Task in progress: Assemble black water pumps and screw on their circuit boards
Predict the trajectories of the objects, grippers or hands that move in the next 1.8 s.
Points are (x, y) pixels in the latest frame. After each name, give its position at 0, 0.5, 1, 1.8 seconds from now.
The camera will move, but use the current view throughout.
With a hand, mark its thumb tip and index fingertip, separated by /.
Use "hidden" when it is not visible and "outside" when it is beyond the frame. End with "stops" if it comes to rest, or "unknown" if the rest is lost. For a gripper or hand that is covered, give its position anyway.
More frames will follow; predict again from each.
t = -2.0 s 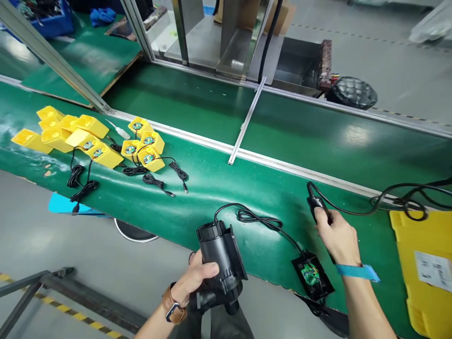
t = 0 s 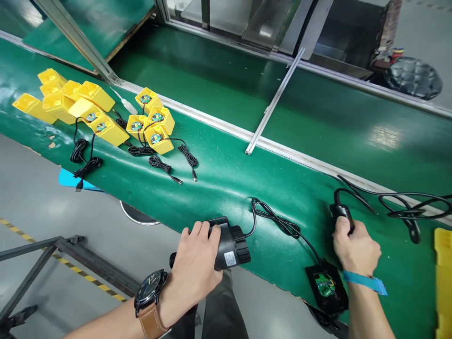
black water pump: (218, 247) (228, 260) (227, 238) (222, 220)
black electric screwdriver: (343, 222) (341, 221) (344, 218) (308, 240)
left hand: (213, 262)/(217, 231) (238, 276)/(237, 248) (238, 241)/(233, 231) (288, 289)/(270, 279)
right hand: (342, 218)/(343, 225) (340, 217)/(342, 222) (344, 215)/(338, 224) (371, 219)/(310, 210)

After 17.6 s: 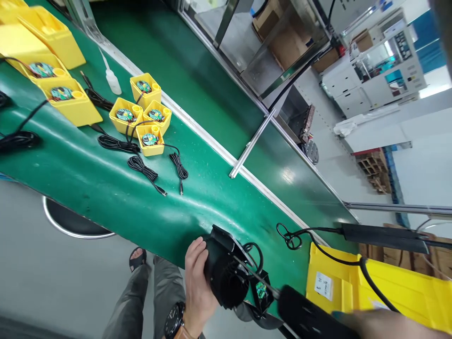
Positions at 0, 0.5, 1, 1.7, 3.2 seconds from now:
black water pump: (225, 269) (229, 304) outside (297, 318) (257, 246)
black electric screwdriver: hidden (281, 223) (281, 245) (284, 249) (284, 249)
black box with green circuit board: (262, 292) (262, 292) (262, 292) (256, 287) (300, 285)
left hand: (217, 267)/(206, 247) (244, 323)/(227, 269) outside outside/(285, 293) (252, 242)/(268, 244)

